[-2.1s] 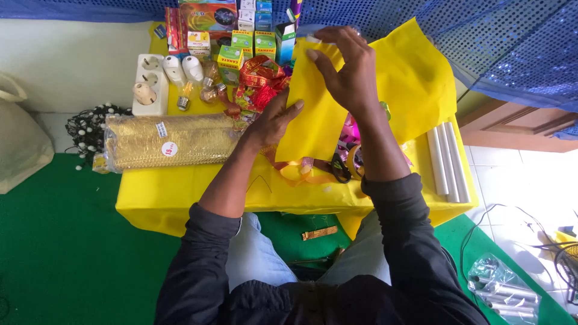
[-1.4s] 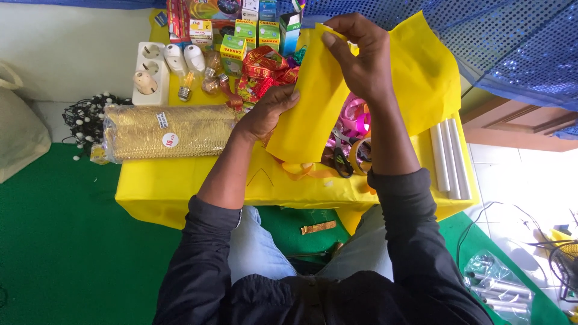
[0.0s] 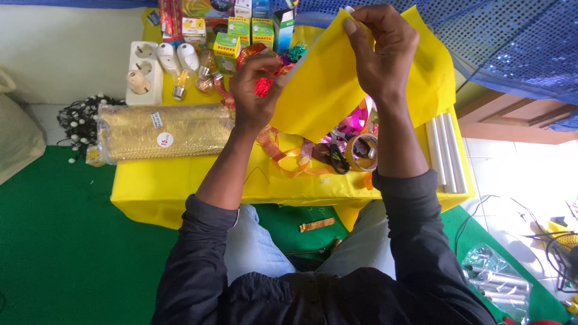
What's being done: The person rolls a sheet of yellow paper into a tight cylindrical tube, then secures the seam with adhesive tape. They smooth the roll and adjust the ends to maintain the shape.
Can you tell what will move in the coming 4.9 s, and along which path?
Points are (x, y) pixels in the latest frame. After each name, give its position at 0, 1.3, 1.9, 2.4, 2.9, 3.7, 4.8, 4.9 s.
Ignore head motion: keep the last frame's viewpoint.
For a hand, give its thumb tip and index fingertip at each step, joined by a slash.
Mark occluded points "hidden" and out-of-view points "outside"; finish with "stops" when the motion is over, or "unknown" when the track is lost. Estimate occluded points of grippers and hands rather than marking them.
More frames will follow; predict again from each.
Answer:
yellow sheet: (321, 81) (312, 95) (309, 96) (272, 69) (219, 73) (236, 91) (246, 81) (250, 74)
white plastic pipe: hidden hidden hidden hidden (245, 62) (249, 73) hidden hidden
left hand: (284, 75)/(278, 64) (292, 85)/(288, 64) (298, 92)/(289, 64) (237, 58)/(254, 46) (236, 54)/(247, 31) (237, 64)/(255, 49) (223, 73)/(259, 52) (211, 68)/(254, 40)
right hand: (350, 20)/(352, 20) (312, 48)/(317, 43) (301, 59)/(310, 40) (326, 64)/(320, 53) (276, 118)/(274, 102) (286, 108)/(283, 90) (284, 106)/(284, 92) (291, 100)/(293, 82)

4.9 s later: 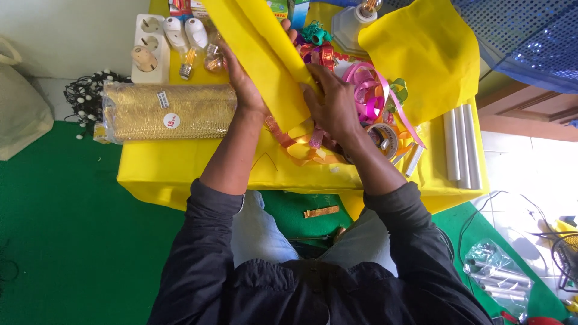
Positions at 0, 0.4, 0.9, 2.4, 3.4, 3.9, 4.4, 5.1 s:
yellow sheet: (262, 54) (277, 60) (277, 52) (276, 50) (276, 49) (270, 43) (274, 46) (279, 43)
left hand: (221, 46)/(268, 17) (272, 41)/(272, 27) (260, 40)/(261, 32) (275, 49)/(256, 33) (259, 38)/(254, 29) (277, 45)/(257, 40) (292, 51)/(279, 35) (286, 49)/(266, 35)
right hand: (304, 84)/(307, 64) (309, 81)/(315, 56) (307, 81)/(313, 60) (311, 80)/(314, 63) (312, 77)/(314, 58) (308, 81)/(309, 63) (310, 76)/(313, 51) (311, 71)/(316, 54)

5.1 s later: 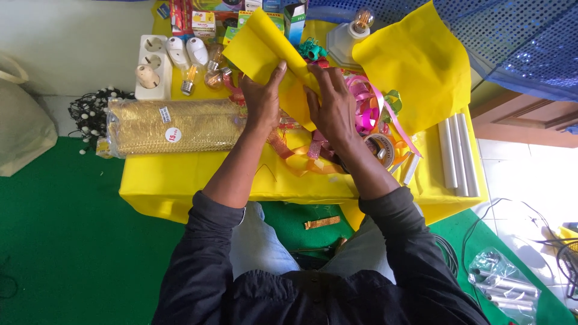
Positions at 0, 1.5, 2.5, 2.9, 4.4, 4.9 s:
yellow sheet: (275, 58) (279, 72) (275, 60) (298, 68) (317, 64) (292, 61)
left hand: (282, 63)/(263, 51) (269, 60)/(277, 48) (272, 60)/(275, 43) (301, 77)/(304, 53) (286, 42)/(307, 27) (284, 24)/(291, 20)
right hand: (306, 84)/(310, 68) (300, 97)/(305, 74) (300, 91)/(302, 75) (341, 59)/(321, 45) (306, 79)/(310, 67) (297, 101)/(295, 77)

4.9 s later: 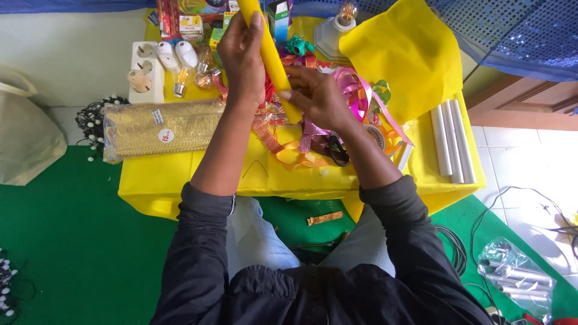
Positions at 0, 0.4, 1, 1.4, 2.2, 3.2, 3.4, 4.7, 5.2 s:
yellow sheet: (270, 56) (263, 61) (238, 52) (257, 49) (267, 59) (264, 78) (264, 68) (239, 77) (216, 71)
left hand: (258, 19)/(266, 16) (237, 27)/(258, 20) (198, 27)/(224, 7) (234, 37)/(268, 29) (287, 56)/(286, 57) (238, 64)/(269, 73) (261, 56)/(276, 66) (210, 49)/(232, 54) (171, 50)/(198, 51)
right hand: (279, 95)/(276, 72) (276, 101)/(273, 78) (298, 86)/(276, 82) (278, 104)/(271, 91) (285, 99)/(291, 98) (278, 120)/(271, 126) (277, 115)/(271, 114) (279, 102)/(271, 95) (280, 109)/(288, 89)

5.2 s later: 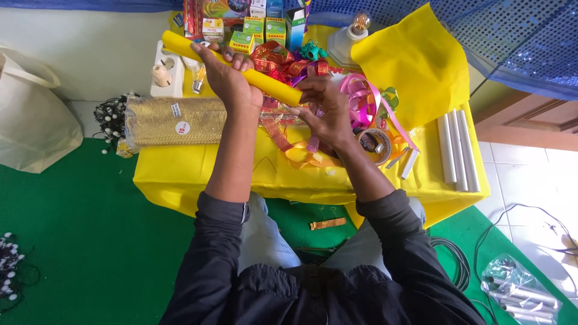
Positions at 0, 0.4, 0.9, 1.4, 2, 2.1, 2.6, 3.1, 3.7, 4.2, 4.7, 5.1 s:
yellow sheet: (235, 69) (234, 69) (237, 70) (241, 69) (241, 68) (240, 69) (240, 70) (241, 70) (243, 68) (241, 68) (243, 68) (248, 66)
left hand: (195, 47)/(219, 50) (195, 51)/(219, 51) (196, 52)/(219, 51) (205, 54)/(227, 51) (213, 53)/(232, 53) (213, 56)/(232, 54) (215, 59)/(233, 57) (210, 57)/(229, 55) (218, 52)/(239, 52) (216, 55)/(235, 54) (218, 56)/(242, 54) (236, 60)/(256, 61)
right hand: (292, 107)/(300, 88) (295, 100)/(302, 98) (294, 103)/(298, 99) (299, 101)/(301, 94) (309, 102)/(309, 95) (309, 101)/(309, 95) (303, 106)/(301, 98) (308, 108)/(309, 97) (312, 105)/(315, 97) (311, 103)/(308, 94) (313, 101)/(311, 97) (319, 105)/(314, 96)

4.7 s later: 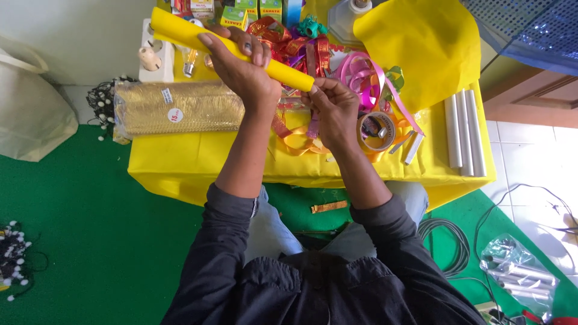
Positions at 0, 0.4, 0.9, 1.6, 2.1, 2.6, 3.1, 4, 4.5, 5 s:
yellow sheet: (235, 51) (240, 50) (294, 83) (290, 84) (307, 87) (305, 90) (303, 91) (305, 87) (304, 94) (303, 97)
left hand: (206, 40)/(233, 36) (225, 44)/(248, 44) (317, 87)/(314, 81) (301, 100)/(306, 99) (317, 100)/(312, 91) (318, 104)/(309, 97) (319, 101)/(308, 96) (320, 103)/(310, 90) (322, 104)/(312, 89) (320, 108)/(312, 92)
right hand: (312, 86)/(310, 82) (319, 90)/(314, 80) (313, 94)/(304, 90) (333, 91)/(330, 85) (321, 81)/(326, 75) (315, 81)/(314, 83) (307, 80)/(309, 83) (311, 82)/(308, 81) (305, 84)/(308, 87) (307, 86)/(308, 85)

